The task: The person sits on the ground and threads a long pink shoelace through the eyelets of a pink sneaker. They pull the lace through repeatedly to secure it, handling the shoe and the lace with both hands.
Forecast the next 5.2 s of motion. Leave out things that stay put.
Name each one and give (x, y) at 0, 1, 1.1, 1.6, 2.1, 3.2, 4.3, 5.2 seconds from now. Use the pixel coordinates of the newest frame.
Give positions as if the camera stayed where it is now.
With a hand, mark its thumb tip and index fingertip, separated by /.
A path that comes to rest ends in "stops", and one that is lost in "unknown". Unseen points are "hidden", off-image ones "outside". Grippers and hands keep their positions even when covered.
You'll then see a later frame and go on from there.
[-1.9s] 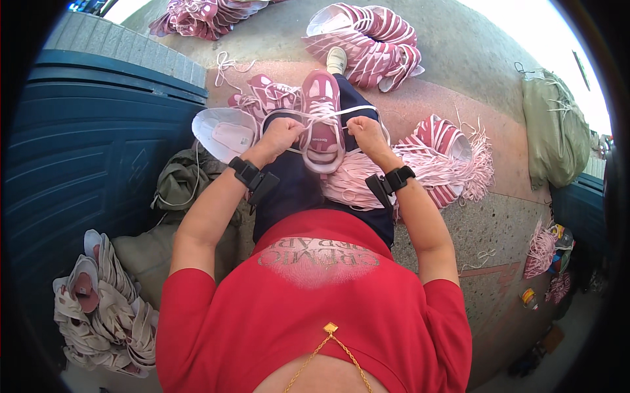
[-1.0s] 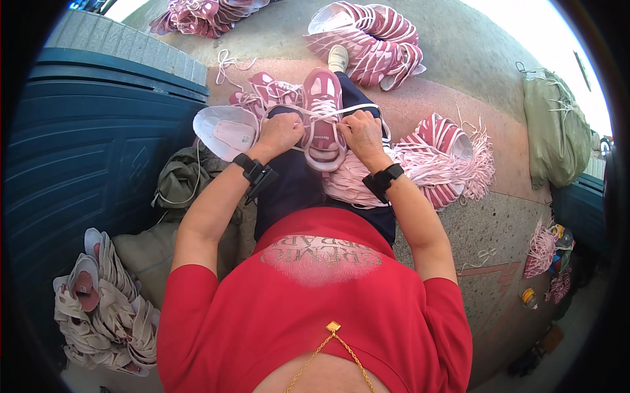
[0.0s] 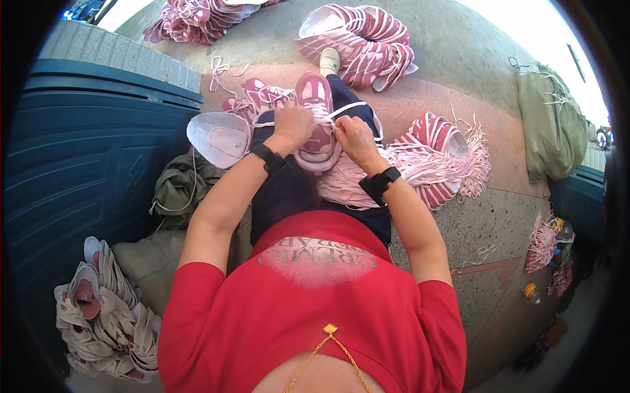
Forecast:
pink shoelace: (324, 117) (370, 114) (359, 118) (325, 118) (310, 115) (339, 102) (316, 123) (316, 120)
left hand: (312, 124)/(308, 124) (314, 119)/(313, 113) (308, 123)/(306, 117) (304, 122)/(303, 116) (286, 101)/(290, 99) (350, 135)/(365, 119) (292, 126)/(292, 135) (294, 132)/(290, 135)
right hand: (336, 128)/(339, 126) (532, 61)/(518, 42) (471, 47)/(453, 41) (310, 137)/(314, 136) (339, 94)/(351, 106) outside/(427, 18) (343, 135)/(342, 136) (336, 134)/(339, 135)

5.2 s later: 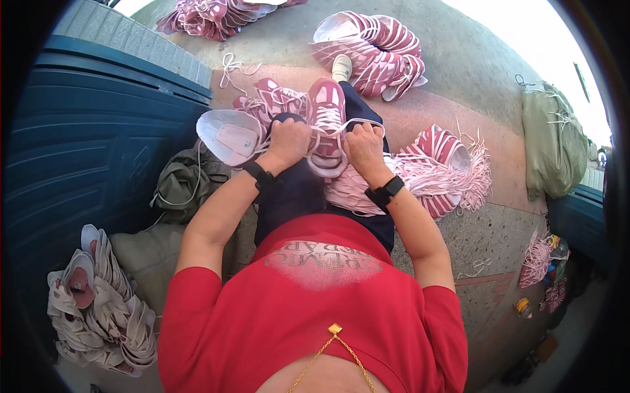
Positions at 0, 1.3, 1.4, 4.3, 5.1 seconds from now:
pink sneaker upper: (327, 128) (327, 125) (326, 122) (330, 119) (326, 114)
pink sneaker upper: (229, 137) (229, 137) (229, 137) (275, 106) (258, 115)
left hand: (307, 135)/(302, 138) (326, 106)/(326, 107) (322, 101)/(322, 101) (251, 164)/(242, 146) (260, 157)/(264, 146)
right hand: (347, 141)/(350, 142) (340, 104)/(339, 103) (345, 108)/(345, 104) (273, 120)/(270, 128) (311, 137)/(311, 136)

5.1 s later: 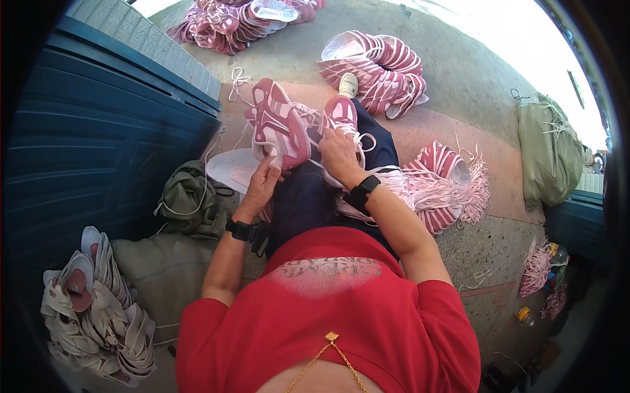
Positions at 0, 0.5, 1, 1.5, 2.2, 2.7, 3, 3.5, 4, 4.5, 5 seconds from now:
pink sneaker upper: (280, 125) (340, 154) (342, 143) (338, 143) (332, 142) (334, 143) (335, 145) (337, 150) (337, 150) (337, 150) (335, 143)
pink shoelace: hidden hidden hidden hidden hidden (363, 178) (375, 161) (448, 118) (385, 179) (339, 144) (337, 132)
left hand: (278, 167)/(280, 157) (326, 204)/(323, 196) (355, 191)/(341, 184) (331, 172)/(316, 167) (323, 181)/(319, 167) (343, 182)/(342, 178) (345, 183)/(342, 179) (402, 151)/(406, 155) (339, 173)/(337, 179) (337, 139)/(333, 146) (329, 133)/(327, 121)
right hand: (325, 150)/(324, 149) (381, 144)/(375, 141) (368, 201)/(373, 205) (350, 159)/(357, 157) (350, 165)/(350, 161) (373, 179)/(373, 171) (378, 144)/(376, 132) (504, 100)/(495, 78) (449, 182)/(451, 180) (340, 147)/(336, 155) (347, 133)/(350, 138)

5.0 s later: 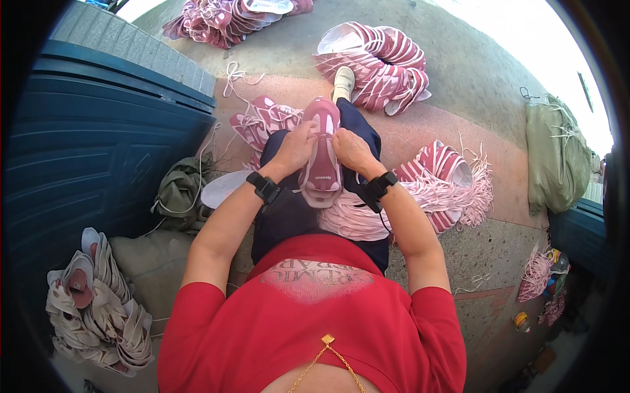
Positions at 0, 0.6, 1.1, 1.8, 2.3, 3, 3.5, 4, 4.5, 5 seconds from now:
pink sneaker upper: (322, 147) (322, 148) (324, 150) (329, 159) stops
pink shoelace: (324, 136) (323, 135) (324, 136) (334, 168) (319, 138) (400, 179) (403, 177) (393, 166) (385, 165) (376, 165)
right hand: (334, 137)/(339, 141) (328, 141)/(330, 143) (323, 136)/(327, 129) (534, 201)/(530, 192) (586, 230)/(590, 215) (570, 225)/(570, 222) (491, 188)/(483, 179) (542, 194)/(545, 197) (419, 151)/(404, 159) (410, 132)/(399, 129)

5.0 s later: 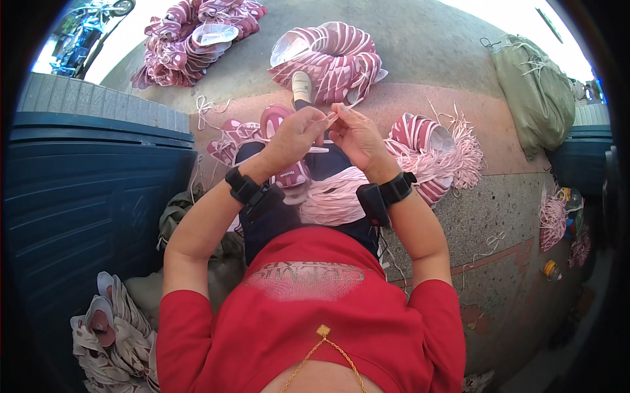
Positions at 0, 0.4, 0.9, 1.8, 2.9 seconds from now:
pink sneaker upper: (286, 159) (286, 159) (286, 159) (281, 147) (283, 147)
pink shoelace: (319, 145) (278, 140) (286, 138) (286, 136) (292, 134)
left hand: (327, 122)/(327, 124) (174, 125)/(173, 122) (278, 143)/(282, 149) (281, 137)/(286, 137) (293, 145)/(286, 147)
right hand: (344, 105)/(333, 106) (503, 78)/(498, 77) (306, 143)/(307, 147) (294, 136)/(294, 134) (300, 146)/(299, 144)

